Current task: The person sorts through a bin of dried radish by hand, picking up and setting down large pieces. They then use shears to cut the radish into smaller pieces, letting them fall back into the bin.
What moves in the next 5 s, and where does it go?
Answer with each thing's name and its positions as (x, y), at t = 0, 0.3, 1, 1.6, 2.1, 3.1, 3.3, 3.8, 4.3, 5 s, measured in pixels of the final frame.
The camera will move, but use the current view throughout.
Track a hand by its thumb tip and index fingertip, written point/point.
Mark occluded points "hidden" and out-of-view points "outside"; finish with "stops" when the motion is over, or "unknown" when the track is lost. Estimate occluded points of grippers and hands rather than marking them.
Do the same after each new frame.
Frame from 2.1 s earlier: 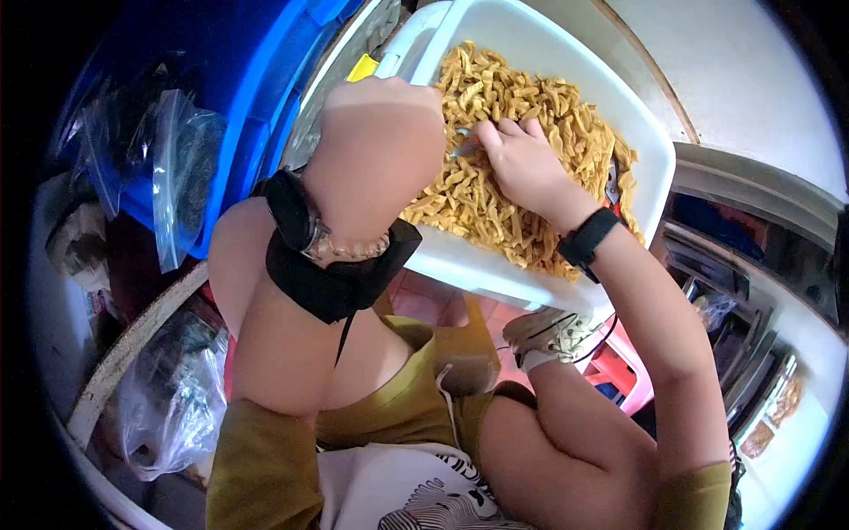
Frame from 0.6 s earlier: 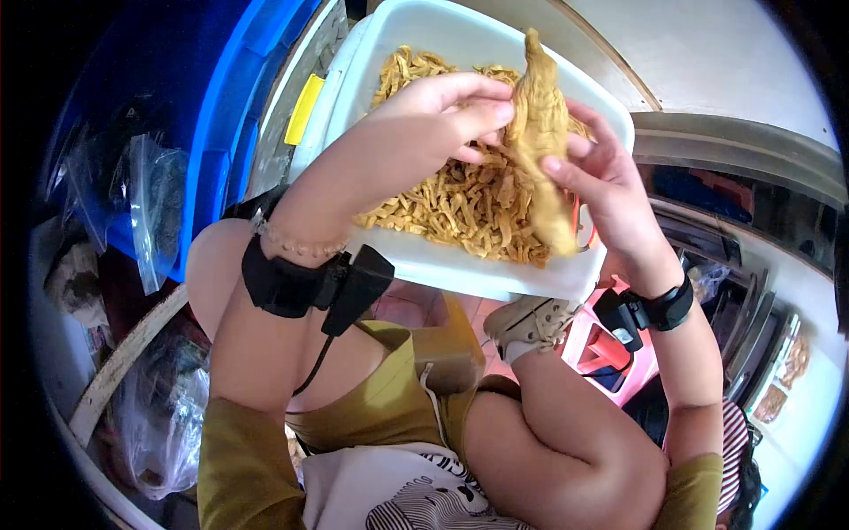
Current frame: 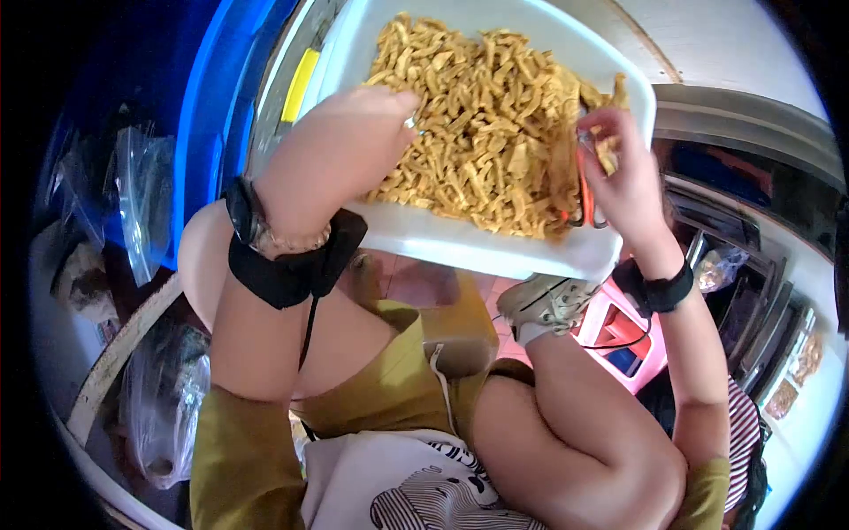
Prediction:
long wide dried radish piece: (564, 162) (564, 162) (564, 162) (564, 162) (564, 162) (564, 162) (564, 162) (564, 162) (578, 91) (607, 111)
long tapered dried radish piece: (610, 106) (610, 106) (610, 106) (610, 106) (610, 106) (610, 106) (610, 106) (645, 133) (658, 132) (658, 132)
left hand: (406, 128)/(406, 100) (403, 134)/(407, 108) (405, 123)/(396, 111) (394, 126)/(398, 99) (398, 96)/(396, 71) (388, 172)/(427, 145) (526, 166)/(550, 151) (442, 148)/(474, 126) (514, 150)/(544, 133) (432, 141)/(438, 121)
right hand: (587, 147)/(586, 119) (430, 198)/(418, 175) (445, 181)/(433, 151) (454, 116)/(454, 90) (595, 238)/(591, 210) (587, 196)/(597, 161) (566, 194)/(584, 148) (665, 179)/(671, 169) (581, 156)/(593, 126) (633, 162)/(640, 137)

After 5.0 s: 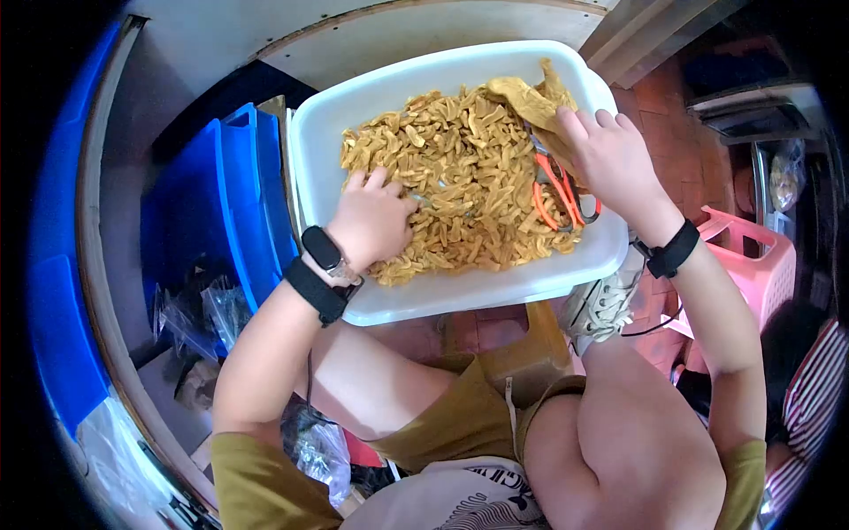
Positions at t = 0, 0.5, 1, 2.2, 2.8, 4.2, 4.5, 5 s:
folded dried radish piece: hidden hidden hidden (445, 178) (409, 176) (583, 103) stops
left hand: (401, 226)/(402, 207) (432, 178)/(429, 170) (447, 162)/(440, 160) (444, 169)/(417, 145) (409, 169)/(349, 83) (460, 155)/(470, 126) (450, 191)/(457, 167) (491, 167)/(505, 134)
right hand: (581, 138)/(568, 110) (584, 146)/(578, 105) (583, 148)/(581, 113) (585, 156)/(585, 119) (522, 201)/(514, 134) (572, 126)/(581, 122) stops

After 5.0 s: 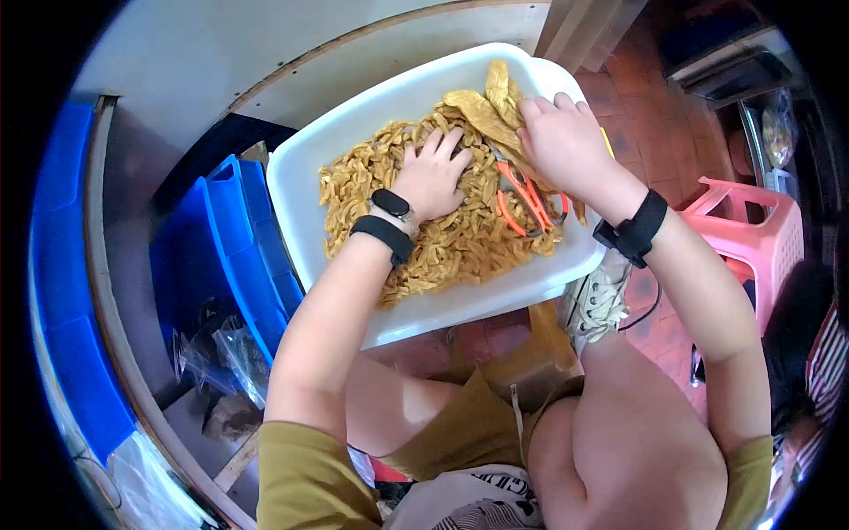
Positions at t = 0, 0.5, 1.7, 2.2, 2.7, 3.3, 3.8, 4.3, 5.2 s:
orange-handled shears: (517, 192) (517, 192) (517, 192) (517, 192) (517, 192) (517, 192) (518, 198) (469, 212) (452, 160)
slender dried radish piece: hidden hidden (368, 220) (373, 202) (431, 183) (470, 191) (530, 98) (558, 120) (558, 120)
left hand: (459, 182)/(467, 147) (465, 221)/(466, 186) (354, 229)/(356, 199) (378, 213)/(360, 191) (388, 138)/(411, 141) (415, 146)/(398, 127) (523, 210)/(517, 204) (451, 191)/(460, 192) (462, 292)/(435, 305)
right hand: (528, 128)/(534, 119) (528, 127)/(535, 115) (526, 128)/(533, 116) (533, 132)/(533, 115) (464, 213)/(456, 160) (533, 252)/(553, 245) (537, 109)/(553, 99) (550, 128)/(566, 102) (485, 242)/(533, 120)

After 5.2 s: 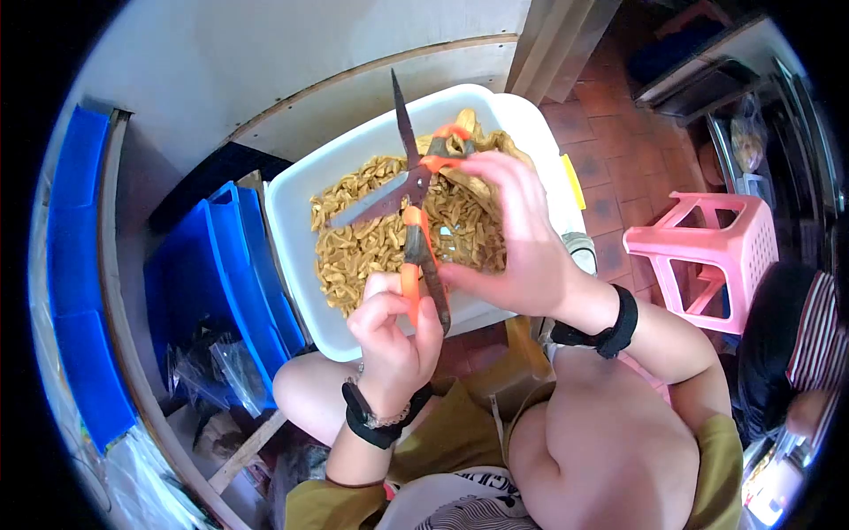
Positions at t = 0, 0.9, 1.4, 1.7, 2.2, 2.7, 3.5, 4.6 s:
orange-handled shears: (418, 188) (578, 142) (527, 157) (588, 142) (573, 144) (530, 167) (399, 219) hidden
slender dried radish piece: (507, 152) (507, 152) (499, 189) hidden hidden hidden hidden hidden
bunch of large dried radish pieces: hidden hidden hidden (470, 149) (464, 148) (382, 218) (338, 261) (304, 277)
left hand: (431, 293)/(409, 302) (468, 162)/(469, 169) (506, 143)/(516, 152) (512, 169)/(451, 176) (506, 185)/(454, 166) (398, 239)/(407, 217) (327, 276)/(365, 218) (294, 276)/(301, 236)
right hand: (448, 252)/(480, 155) (562, 159)/(586, 137) (532, 166)/(551, 148) (584, 147)/(602, 135) (571, 151)/(589, 139) (530, 176)/(549, 149) (420, 238)/(431, 190) (417, 166)/(385, 159)

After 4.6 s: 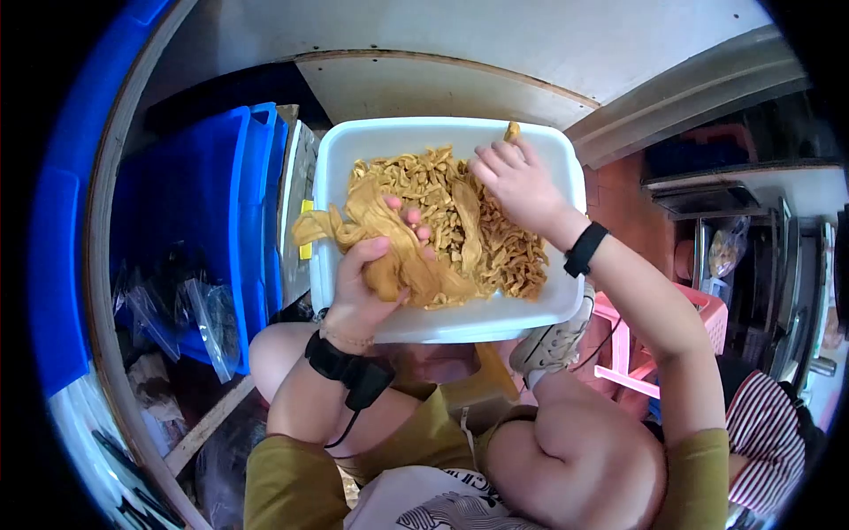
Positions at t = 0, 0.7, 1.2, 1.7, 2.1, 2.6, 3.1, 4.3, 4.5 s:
orange-handled shears: hidden (452, 275) (451, 273) (454, 270) (449, 267) (442, 263) (434, 259) (434, 266) (434, 272)
bunch of large dried radish pieces: (387, 245) (407, 259) (408, 260) (407, 260) (413, 258) (406, 258) (388, 251) stops
narrow dried radish piece: (512, 132) (513, 153) (514, 165) (466, 195) hidden hidden hidden hidden hidden
left hand: (383, 241)/(395, 200) (436, 257)/(436, 221) (440, 261)/(439, 227) (436, 265)/(433, 214) (431, 260)/(433, 229) (423, 257)/(427, 227) (394, 254)/(406, 216) (390, 249)/(399, 216) (383, 242)/(396, 214)
right hand: (499, 182)/(479, 162) (493, 212)/(503, 198) (499, 195)/(517, 186) (476, 231)/(478, 201) (491, 181)/(481, 159) (501, 221)/(485, 195) (470, 253)/(469, 209) (508, 247)/(492, 200) (510, 179)/(513, 153)

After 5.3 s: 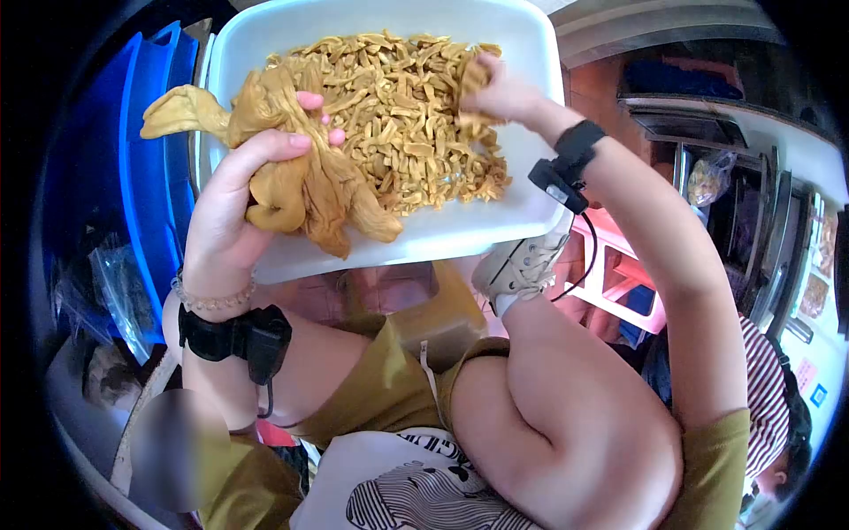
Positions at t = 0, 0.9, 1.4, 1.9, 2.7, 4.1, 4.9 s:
orange-handled shears: hidden hidden hidden hidden (320, 175) (530, 128) (666, 208)
bunch of large dried radish pieces: (292, 159) (274, 158) (270, 152) (247, 147) (237, 238) (339, 32) (306, 60)
left hand: (298, 134)/(320, 97) (283, 143)/(310, 98) (276, 132)/(301, 89) (246, 131)/(271, 83) (111, 306)/(145, 264) (305, 84)/(316, 29) (296, 114)/(329, 109)
right hand: (462, 99)/(467, 61) (497, 127)/(445, 111) (437, 166)/(385, 129) (501, 174)/(488, 172) (310, 234)/(333, 187) (526, 153)/(536, 133) (739, 361)/(784, 279)

